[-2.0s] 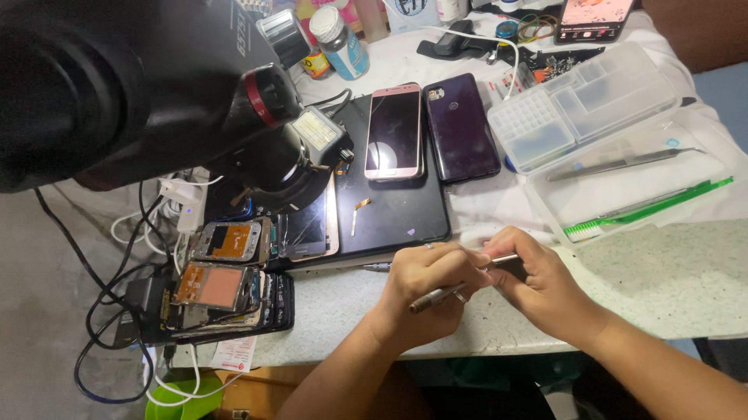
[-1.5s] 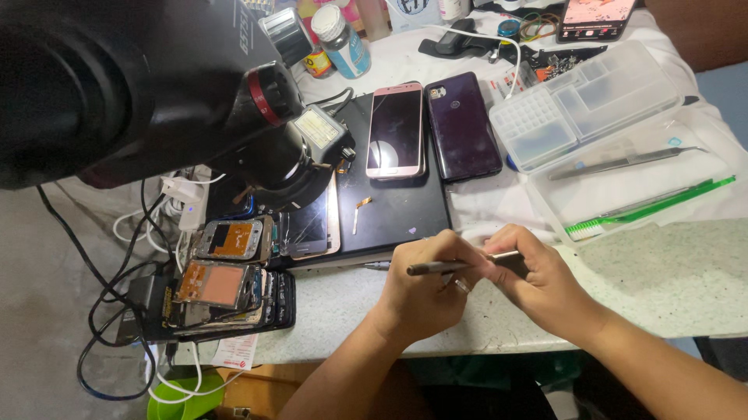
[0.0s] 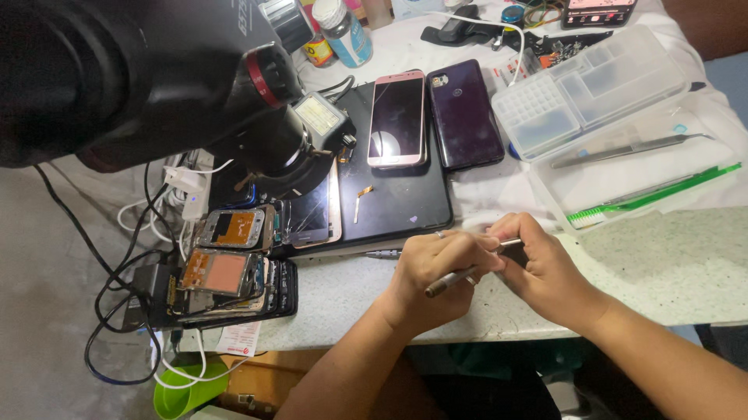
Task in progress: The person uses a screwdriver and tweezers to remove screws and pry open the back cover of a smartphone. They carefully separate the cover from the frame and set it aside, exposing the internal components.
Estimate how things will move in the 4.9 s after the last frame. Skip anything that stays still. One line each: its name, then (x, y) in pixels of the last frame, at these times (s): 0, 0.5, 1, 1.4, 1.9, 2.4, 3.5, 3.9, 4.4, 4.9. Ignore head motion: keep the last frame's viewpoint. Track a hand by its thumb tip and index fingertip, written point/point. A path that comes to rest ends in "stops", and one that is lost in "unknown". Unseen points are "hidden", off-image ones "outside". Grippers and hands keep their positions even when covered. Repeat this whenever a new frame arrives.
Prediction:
slim metal pry tool: (456, 276) (448, 259) (444, 257) (418, 254) (373, 265) (378, 250) (350, 242) (396, 334) (400, 329) (413, 340)
gold smartphone with loose panel: (503, 249) (502, 249) (500, 247) (489, 247) (464, 246) (467, 252) (468, 253) (479, 232) (482, 227) (491, 230)
left hand: (483, 256)/(486, 264) (485, 251)/(479, 253) (483, 250)/(477, 249) (454, 248)/(448, 251) (422, 260)/(398, 253) (429, 249)/(410, 240) (410, 240)/(386, 229) (450, 307)/(421, 304) (440, 300)/(411, 301) (456, 300)/(426, 306)
right hand: (484, 259)/(491, 245) (483, 257)/(492, 244) (483, 257)/(492, 241) (482, 258)/(494, 240) (480, 274)/(482, 239) (461, 294)/(447, 235) (463, 283)/(468, 221) (466, 278)/(495, 204) (472, 272)/(503, 209) (485, 279)/(520, 212)

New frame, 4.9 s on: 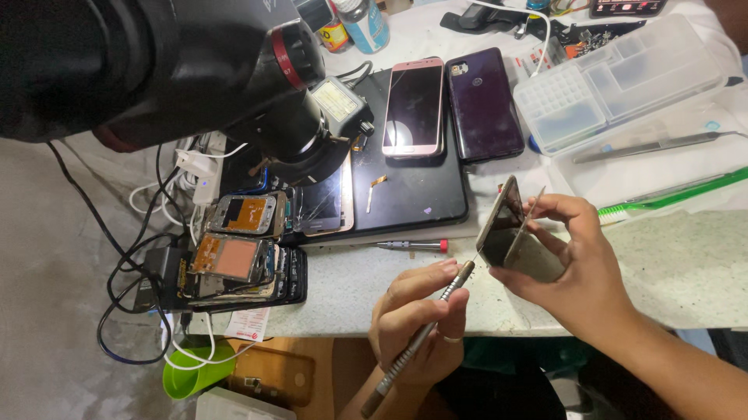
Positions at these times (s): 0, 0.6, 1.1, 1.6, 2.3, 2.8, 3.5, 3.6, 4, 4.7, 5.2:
slim metal pry tool: (423, 331) (463, 335) (456, 332) (411, 278) (399, 252) (418, 292) (444, 316) (447, 315) (449, 312) (452, 307) (443, 300)
gold smartphone with loose panel: (505, 224) (525, 218) (505, 215) (499, 206) (497, 204) (508, 201) (510, 208) (506, 208) (502, 211) (497, 216) (492, 214)
left hand: (468, 294)/(438, 299) (499, 313)/(470, 319) (481, 278)/(466, 289) (460, 240)/(440, 242) (457, 227)/(438, 230) (454, 275)/(435, 271) (478, 287)/(466, 288) (480, 288)/(469, 289) (484, 287)/(470, 288) (486, 279)/(472, 282) (482, 278)/(466, 283)
right hand: (496, 273)/(535, 207) (511, 263)/(554, 202) (485, 250)/(544, 196) (486, 245)/(547, 189) (485, 245)/(546, 191) (496, 238)/(551, 187) (493, 249)/(547, 191) (491, 251)/(545, 192) (489, 253)/(542, 198) (484, 256)/(536, 198) (480, 253)/(534, 198)

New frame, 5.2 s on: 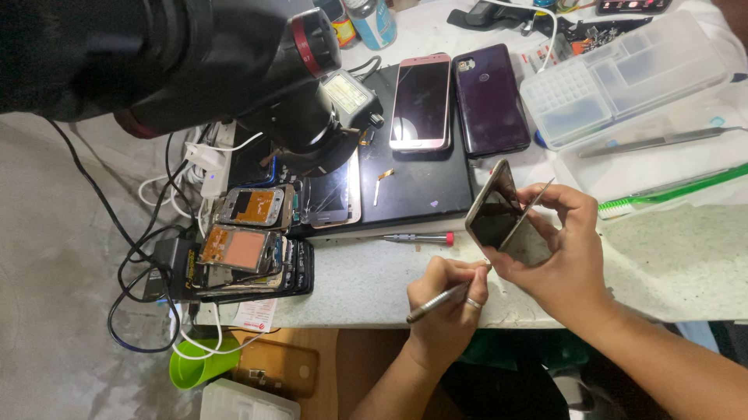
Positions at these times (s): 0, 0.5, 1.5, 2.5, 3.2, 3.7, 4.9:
slim metal pry tool: (448, 294) (449, 295) (455, 313) (441, 292) (459, 311) (431, 321) (427, 262)
gold smartphone with loose panel: (497, 209) (497, 209) (493, 209) (492, 212) (515, 205) (508, 223) (501, 229)
left hand: (486, 273)/(471, 277) (487, 272)/(474, 275) (492, 278)/(474, 281) (487, 272)/(477, 277) (491, 278)/(474, 278) (470, 284)/(455, 281) (456, 249)/(445, 248)
right hand: (485, 248)/(539, 193) (487, 250)/(542, 191) (484, 254)/(538, 189) (484, 257)/(541, 196) (498, 249)/(554, 190) (507, 246)/(533, 215) (516, 267)/(522, 245)

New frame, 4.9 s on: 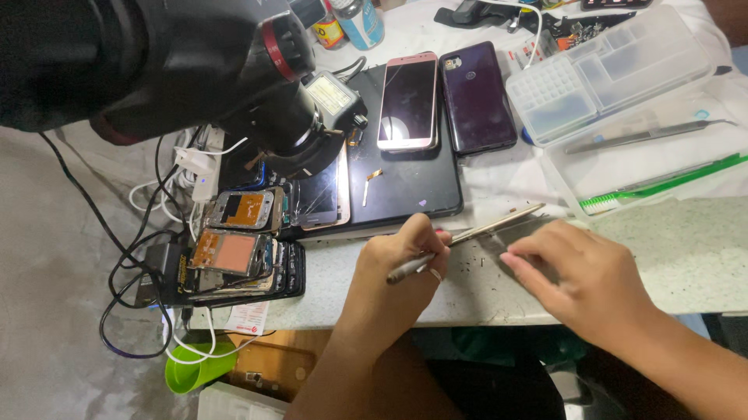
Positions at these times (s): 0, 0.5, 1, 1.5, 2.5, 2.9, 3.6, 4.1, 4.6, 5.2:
slim metal pry tool: (418, 261) (404, 244) (389, 218) (397, 224) (444, 193) (436, 203) (425, 185) (412, 171) (411, 229) (418, 305)
left hand: (447, 248)/(436, 247) (447, 239)/(433, 237) (438, 227)/(413, 211) (444, 227)/(418, 213) (453, 216)/(435, 198) (448, 219)/(429, 201) (441, 214)/(425, 192) (437, 205)/(419, 188) (434, 226)/(414, 214) (442, 258)/(422, 271)
right hand: (508, 264)/(514, 242) (467, 262)/(460, 226) (470, 255)/(458, 226) (454, 267)/(464, 227) (443, 245)/(463, 216) (440, 251)/(457, 218) (439, 251)/(461, 218) (434, 250)/(463, 221) (432, 247)/(459, 213) (430, 254)/(461, 212)

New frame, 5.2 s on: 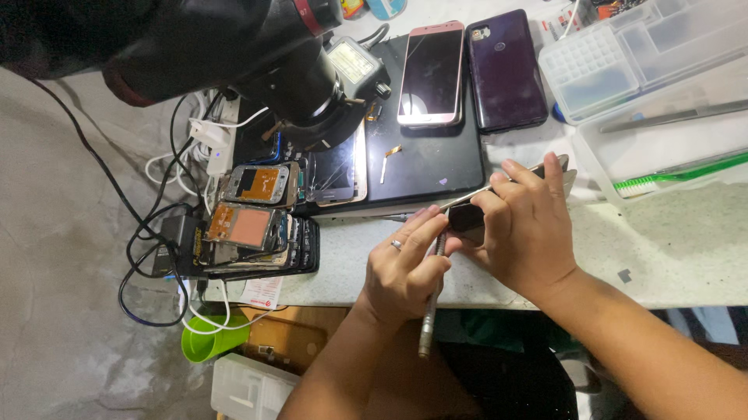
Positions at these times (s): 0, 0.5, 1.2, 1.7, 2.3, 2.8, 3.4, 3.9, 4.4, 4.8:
slim metal pry tool: (434, 286) (446, 292) (419, 204) (447, 287) (421, 273) (415, 282) (430, 292) (436, 297) (413, 223) (407, 170)
left hand: (460, 240)/(438, 251) (465, 241)/(440, 263) (452, 205)/(432, 189) (455, 237)/(449, 235) (450, 231)/(428, 233) (454, 238)/(427, 254) (456, 243)/(434, 258) (465, 243)/(435, 263) (450, 212)/(432, 204) (443, 192)/(419, 170)

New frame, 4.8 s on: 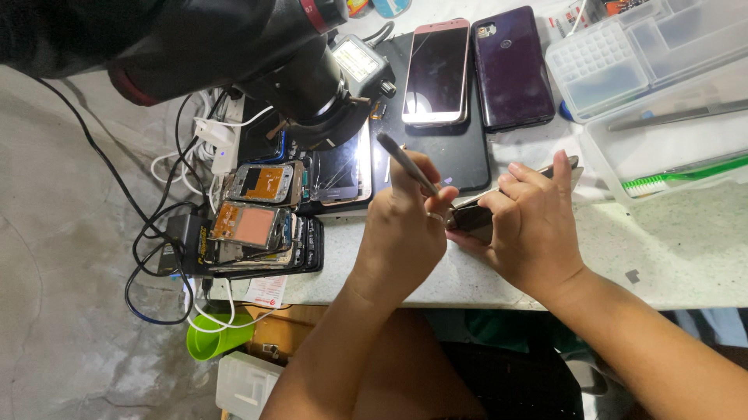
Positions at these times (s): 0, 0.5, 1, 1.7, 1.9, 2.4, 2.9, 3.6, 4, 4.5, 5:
slim metal pry tool: (411, 169) (452, 278) (422, 148) (391, 229) (419, 226) (444, 185) (431, 188) (409, 246) (460, 288) (385, 304) (452, 287)
gold smartphone with loose panel: (512, 196) (511, 194) (512, 196) (510, 197) (512, 195) (510, 196) (499, 205) (506, 196) (537, 178) (518, 188) (503, 206)
left hand: (448, 192)/(423, 169) (463, 226)/(458, 217) (439, 189)/(431, 153) (447, 219)/(437, 210) (461, 217)/(452, 206) (474, 205)/(461, 195) (457, 205)/(452, 197) (460, 231)/(451, 229) (507, 258)/(485, 256) (436, 261)/(430, 251) (476, 230)/(470, 227)
right hand: (451, 234)/(486, 196) (458, 228)/(486, 191) (453, 235)/(484, 192) (457, 233)/(484, 193) (459, 234)/(483, 198) (459, 234)/(481, 197) (488, 219)/(515, 182) (500, 211)/(559, 152) (504, 221)/(579, 120) (488, 236)/(554, 146) (497, 251)/(527, 169)

